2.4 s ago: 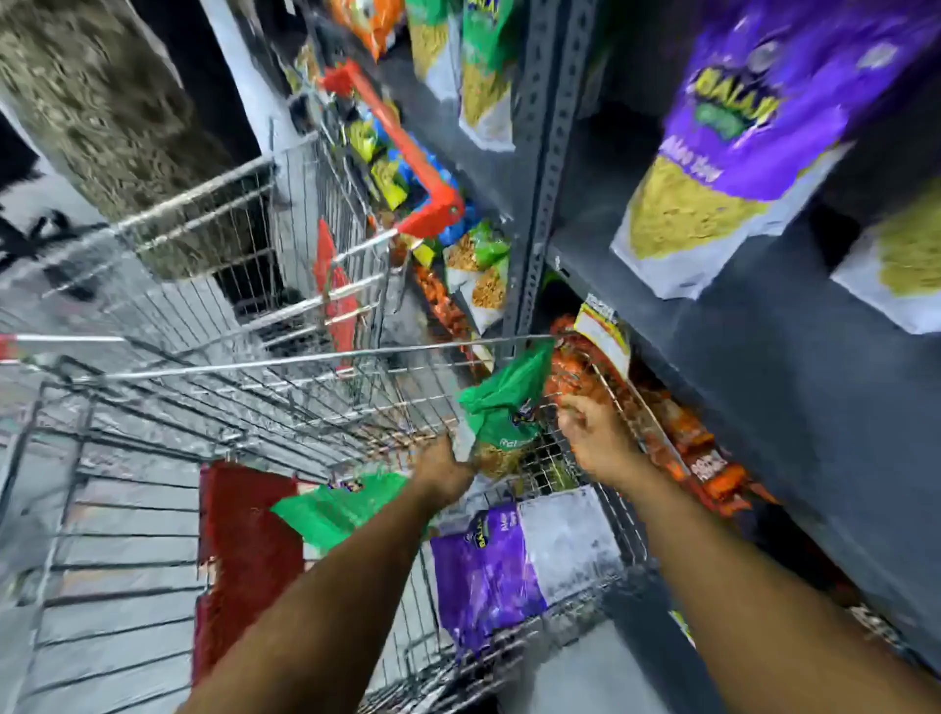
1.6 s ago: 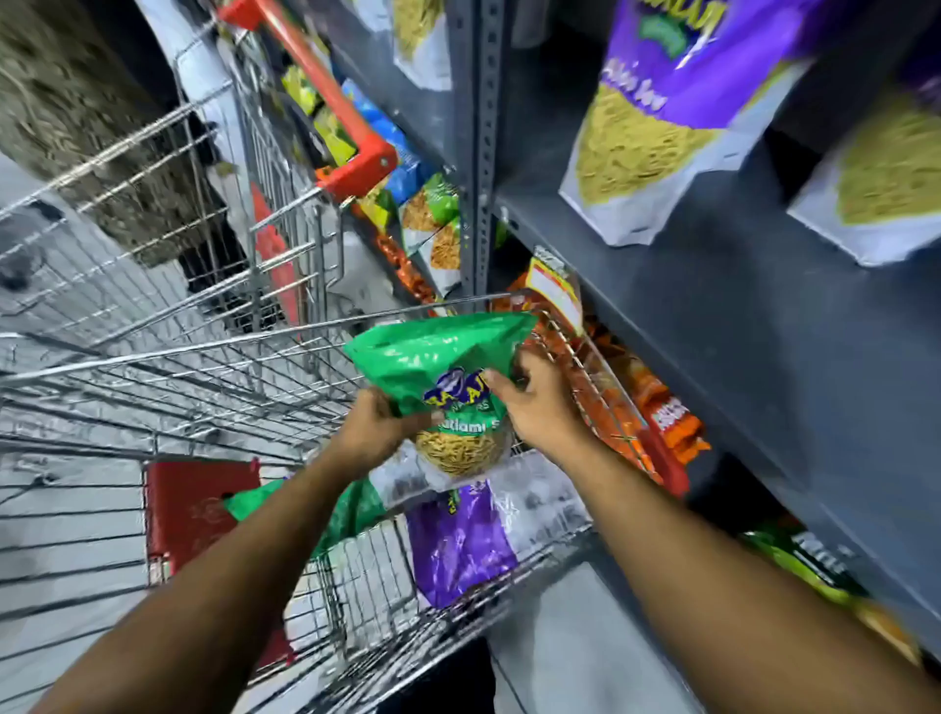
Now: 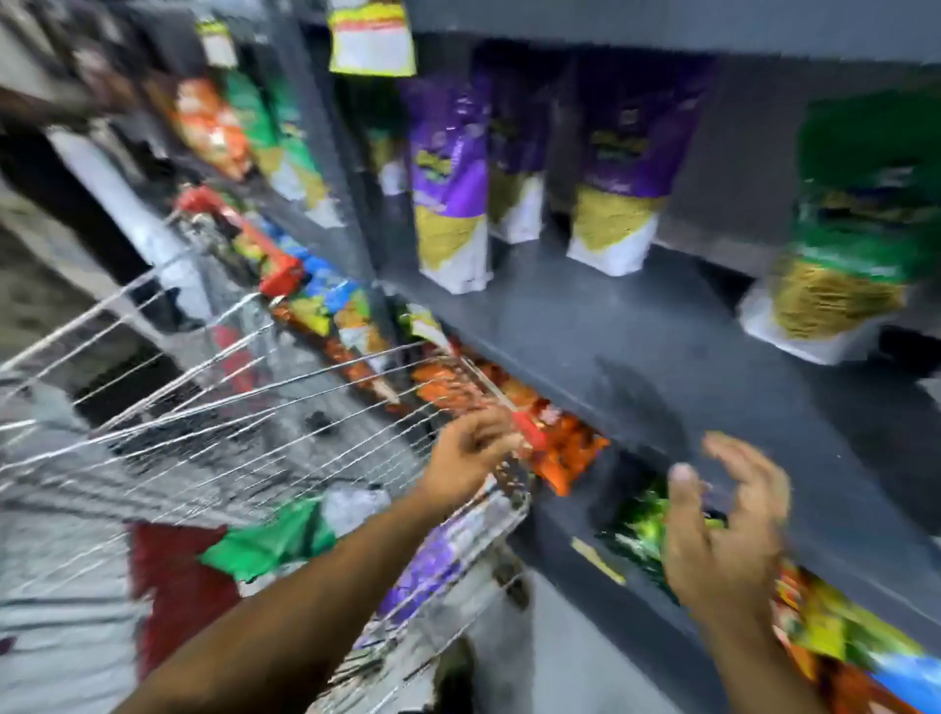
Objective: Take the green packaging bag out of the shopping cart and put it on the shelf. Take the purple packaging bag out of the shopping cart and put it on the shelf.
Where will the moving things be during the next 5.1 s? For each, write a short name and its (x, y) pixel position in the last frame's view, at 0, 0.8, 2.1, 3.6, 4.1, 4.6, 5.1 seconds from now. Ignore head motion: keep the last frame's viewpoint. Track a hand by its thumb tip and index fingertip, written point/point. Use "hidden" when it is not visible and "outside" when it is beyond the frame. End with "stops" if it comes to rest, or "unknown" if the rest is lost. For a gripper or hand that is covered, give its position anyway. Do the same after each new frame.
green Balaji Ratlami Sev bag: (294, 534) (290, 546) (809, 374) hidden hidden hidden (620, 356)
purple Balaji Aloo Sev bag: (438, 562) (438, 562) hidden (434, 540) (441, 542) (419, 469) (437, 326)
left hand: (512, 457)/(516, 439) (275, 517)/(265, 536) (726, 304)/(729, 319) (392, 509)/(392, 516) (405, 495)/(400, 508) (405, 417)/(394, 423) (393, 227)/(402, 251)
right hand: (688, 469)/(703, 441) (342, 538)/(333, 518) (903, 424)/(875, 420) (429, 538)/(431, 533) (445, 545)/(439, 530) (445, 487)/(440, 472) (457, 301)/(456, 331)

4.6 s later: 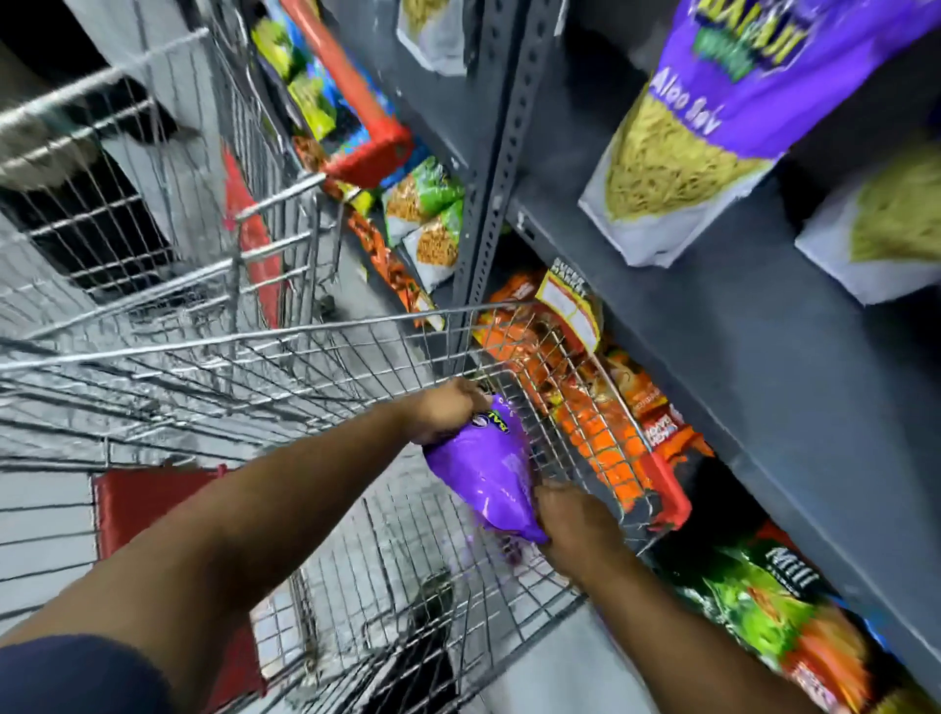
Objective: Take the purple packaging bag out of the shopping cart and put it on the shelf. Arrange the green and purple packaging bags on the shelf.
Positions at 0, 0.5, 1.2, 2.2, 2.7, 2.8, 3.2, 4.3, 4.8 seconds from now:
purple Balaji Aloo Sev bag: (488, 465) (699, 383) outside outside stops
left hand: (492, 403)/(482, 416) (734, 183)/(739, 250) (874, 39)/outside outside outside outside outside outside outside
right hand: (538, 525)/(531, 498) (852, 421)/(789, 455) outside unknown

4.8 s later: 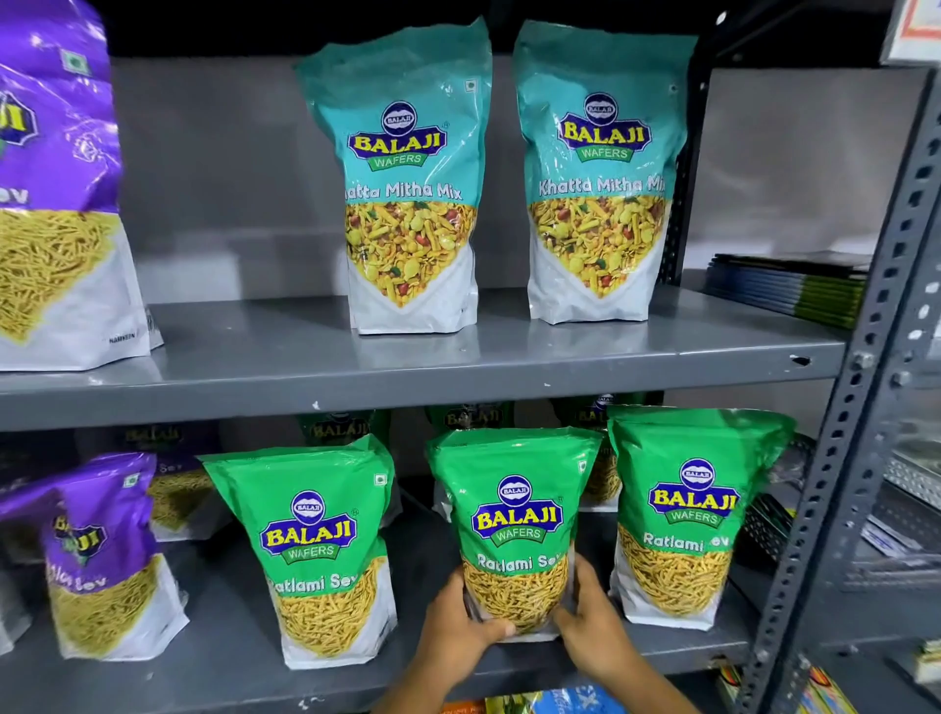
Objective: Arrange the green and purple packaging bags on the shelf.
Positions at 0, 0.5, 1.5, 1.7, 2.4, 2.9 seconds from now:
purple Balaji Aloo Sev bag: (100, 559) (100, 559) (100, 559) (99, 562) (77, 549) (120, 560)
left hand: (518, 631)/(487, 578) (471, 662)/(446, 592) (117, 646)/(108, 629) (96, 621)/(12, 596) (113, 655)/(80, 599) (75, 689)/(83, 617)
right hand: (549, 608)/(552, 546) (530, 640)/(522, 592) (248, 688)/(222, 634) (104, 556)/(117, 499) (43, 456)/(122, 442) (93, 665)/(132, 610)

